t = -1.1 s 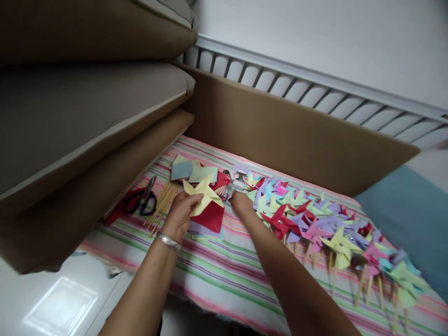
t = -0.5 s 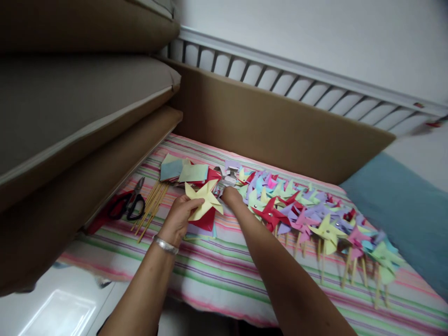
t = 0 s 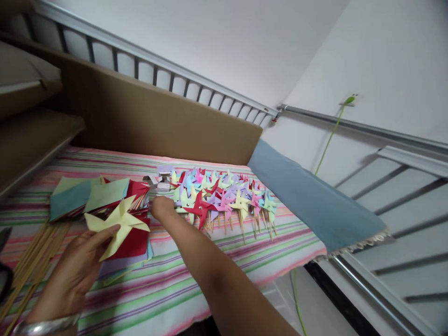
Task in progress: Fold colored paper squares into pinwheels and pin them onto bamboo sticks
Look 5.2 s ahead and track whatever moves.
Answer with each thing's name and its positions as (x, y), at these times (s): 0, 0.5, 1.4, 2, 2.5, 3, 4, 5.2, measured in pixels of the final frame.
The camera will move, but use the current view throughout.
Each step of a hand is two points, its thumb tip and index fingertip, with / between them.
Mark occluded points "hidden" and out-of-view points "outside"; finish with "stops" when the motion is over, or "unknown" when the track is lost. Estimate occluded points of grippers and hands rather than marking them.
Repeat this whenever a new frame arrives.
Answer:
yellow paper pinwheel: (120, 222) (123, 223) (119, 224) (123, 226) (149, 222) (163, 220) (163, 224) (164, 226)
left hand: (123, 228)/(120, 224) (127, 230)/(122, 224) (124, 226)/(122, 224) (128, 226)/(127, 224) (153, 222)/(150, 219) (171, 220)/(168, 218) (170, 222)/(167, 220) (171, 226)/(170, 221)
right hand: (151, 208)/(154, 206) (151, 207)/(154, 206) (165, 242)/(162, 244) (163, 245)/(159, 248) (169, 222)/(166, 224) (171, 223)/(168, 224) (168, 225)/(170, 225) (169, 226)/(173, 226)

